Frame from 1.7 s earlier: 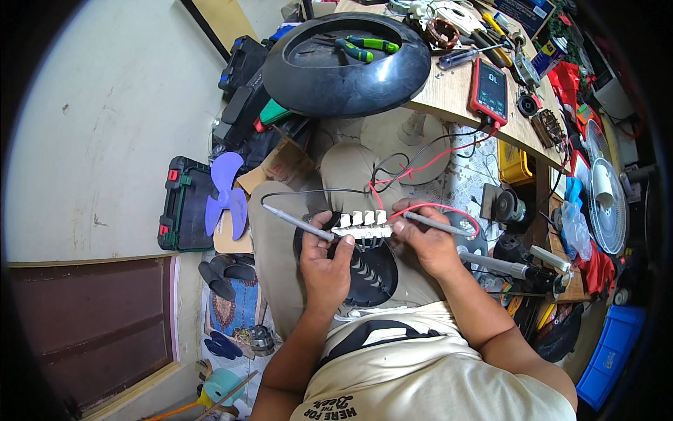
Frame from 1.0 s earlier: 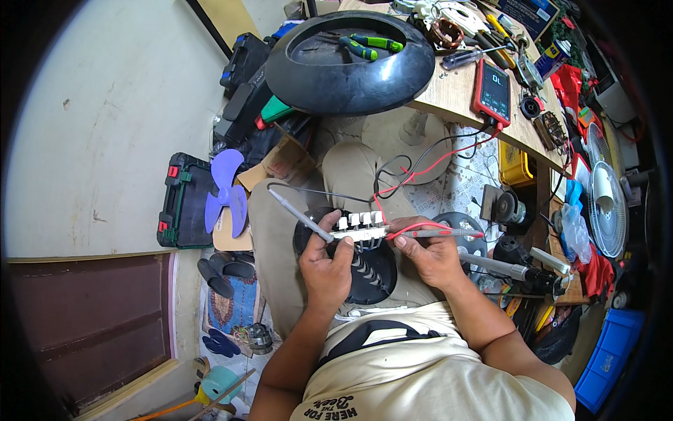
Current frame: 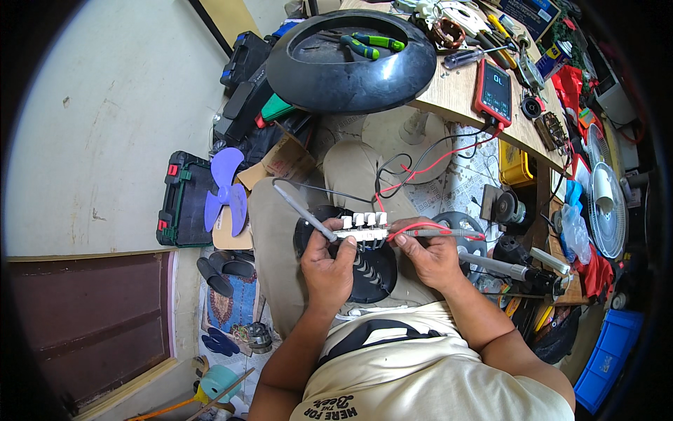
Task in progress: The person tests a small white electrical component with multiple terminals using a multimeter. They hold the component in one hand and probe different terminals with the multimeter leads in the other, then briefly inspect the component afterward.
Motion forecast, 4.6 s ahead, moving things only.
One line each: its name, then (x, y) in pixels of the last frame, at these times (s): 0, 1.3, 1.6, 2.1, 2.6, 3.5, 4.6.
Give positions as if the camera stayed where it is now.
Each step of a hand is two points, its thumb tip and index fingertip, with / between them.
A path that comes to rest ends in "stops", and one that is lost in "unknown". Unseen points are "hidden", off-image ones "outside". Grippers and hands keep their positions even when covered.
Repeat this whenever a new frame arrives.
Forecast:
left hand: (352, 237)/(343, 222) (355, 244)/(347, 222) (356, 243)/(348, 222) (352, 240)/(341, 216) (354, 242)/(345, 219) (354, 243)/(329, 209) (352, 240)/(333, 210)

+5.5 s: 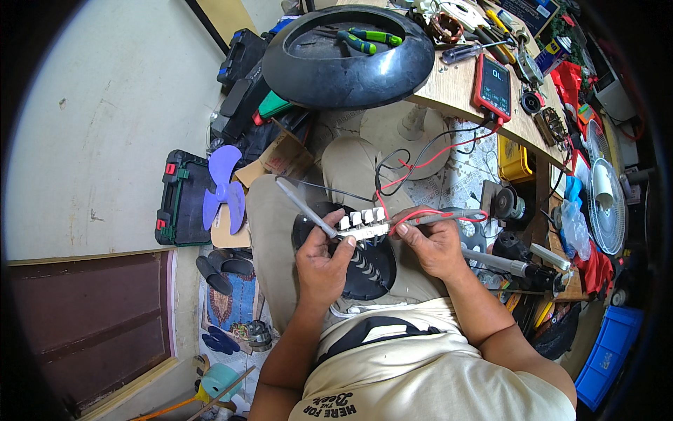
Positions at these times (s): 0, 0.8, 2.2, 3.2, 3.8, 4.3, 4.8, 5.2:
white push-button switch block: (363, 226) (364, 227) (360, 225) (363, 231) (362, 216) (363, 211) stops
grey test probe with black lead: (308, 212) (312, 210) (302, 187) hidden hidden hidden (233, 210) (275, 252)
grey test probe with red lead: (434, 217) (435, 217) (426, 195) (422, 195) (426, 195) (427, 195) (425, 188) (417, 180)
left hand: (352, 239)/(335, 209) (352, 240)/(340, 212) (312, 237)/(311, 217) (351, 249)/(360, 219) (318, 201)/(321, 192) (309, 189)/(304, 181) (242, 208)/(243, 209) (259, 238)/(277, 221)
right hand: (398, 229)/(394, 227) (398, 229)/(394, 229) (395, 214)/(388, 219) (391, 215)/(385, 221) (395, 210)/(389, 214) (393, 206)/(390, 211) (393, 203)/(388, 204) (388, 200)/(387, 202)

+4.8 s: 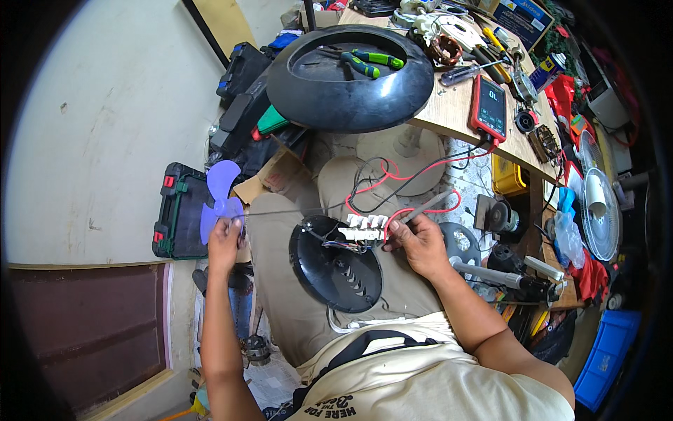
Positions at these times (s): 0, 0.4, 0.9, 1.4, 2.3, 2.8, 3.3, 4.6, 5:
grey test probe with black lead: (233, 226) (278, 270) (308, 216) (313, 251) (338, 265) (326, 256) (310, 261) (328, 260) (326, 256)
grey test probe with red lead: (423, 207) (415, 199) (415, 205) (417, 208) (412, 210) (413, 212) (413, 211) (412, 211) (413, 227)
left hand: (243, 225)/(242, 225) (263, 256)/(279, 239) (302, 218)/(312, 202) (312, 253)/(315, 245) (350, 262)/(343, 258) (340, 248)/(336, 237) (339, 247)/(321, 238) (352, 243)/(341, 239) (350, 241)/(342, 236)
right hand: (392, 222)/(387, 223) (387, 219)/(386, 221) (384, 220)/(387, 228) (385, 220)/(381, 228) (381, 225)/(378, 228) (382, 225)/(380, 226) (381, 226)/(380, 227) (380, 226)/(379, 228) (380, 233)/(380, 228)

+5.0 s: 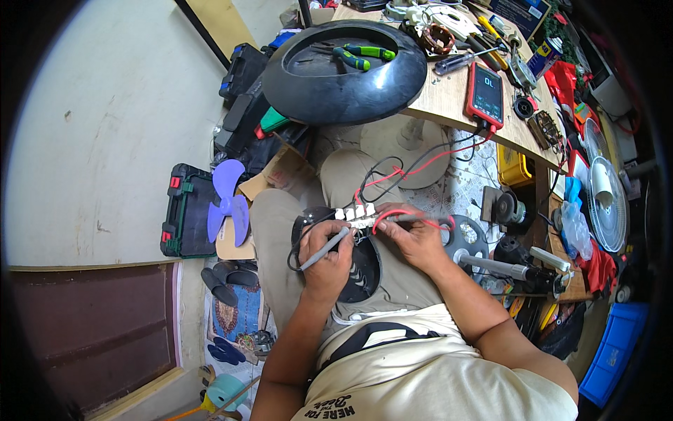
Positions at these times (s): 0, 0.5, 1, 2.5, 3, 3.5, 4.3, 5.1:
grey test probe with black lead: (326, 248) (324, 243) (338, 252) (339, 255) (346, 255) (345, 252) (333, 250) (334, 249)

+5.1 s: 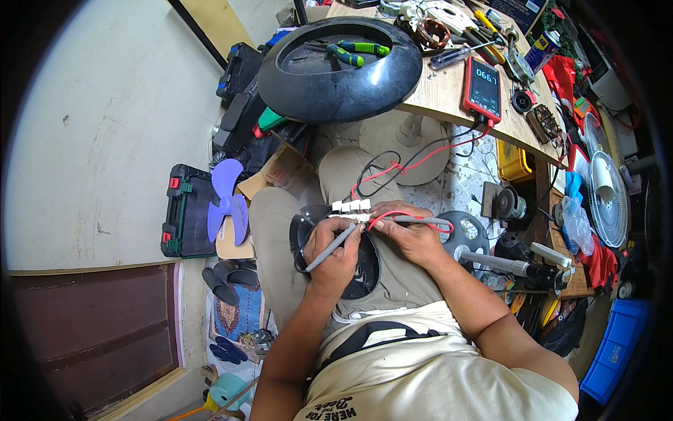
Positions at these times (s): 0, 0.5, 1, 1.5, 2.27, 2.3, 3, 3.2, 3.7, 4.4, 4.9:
grey test probe with black lead: (332, 247) (332, 246) (333, 245) (331, 245) (327, 246) (327, 246) (332, 243) (330, 241) (332, 238) (333, 241) (285, 219)
grey test probe with red lead: (413, 219) (413, 219) (413, 218) (420, 213) (413, 220) (413, 221) (416, 217) (416, 217) (419, 215) (417, 218) (418, 197)
left hand: (357, 227)/(343, 226) (358, 228)/(345, 227) (358, 227)/(345, 225) (355, 225)/(342, 224) (350, 230)/(336, 226) (350, 229)/(336, 226) (350, 225)/(338, 223) (348, 224)/(337, 222) (350, 224)/(338, 220) (351, 224)/(339, 220) (321, 215)/(315, 205)

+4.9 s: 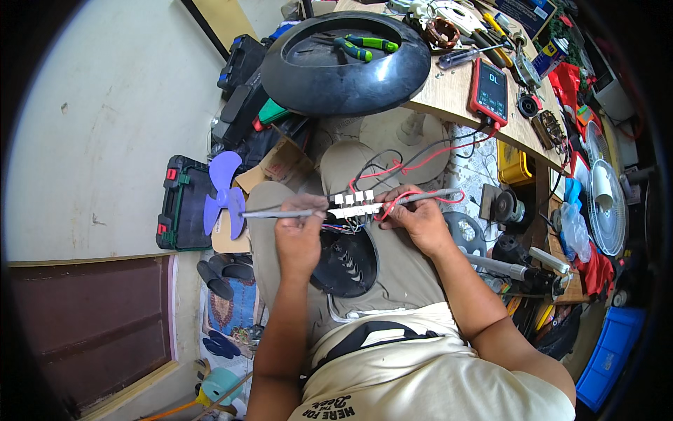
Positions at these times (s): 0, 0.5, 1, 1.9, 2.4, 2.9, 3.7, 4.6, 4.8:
white push-button switch block: (354, 206) (356, 197) (335, 209) (346, 197) (356, 242) (353, 240) stops
grey test probe with black lead: (284, 214) (306, 220) (296, 241) (305, 232) (297, 214) (297, 205) (296, 191) hidden hidden
grey test probe with red lead: (420, 197) (421, 184) (426, 207) (416, 192) (406, 261) (452, 217) (408, 220) stops
left hand: (321, 211)/(315, 201) (340, 212)/(337, 195) (322, 226)/(317, 213) (337, 219)/(322, 199) (339, 241)/(343, 228) (340, 249)/(331, 230) (341, 248)/(328, 227) (342, 244)/(333, 228) (325, 243)/(321, 222)
right hand: (388, 205)/(386, 201) (392, 189)/(385, 189) (387, 206)/(381, 198) (375, 189)/(381, 182) (375, 245)/(377, 232) (421, 207)/(404, 204) (380, 230)/(381, 224) (370, 230)/(379, 222) (371, 230)/(381, 222)

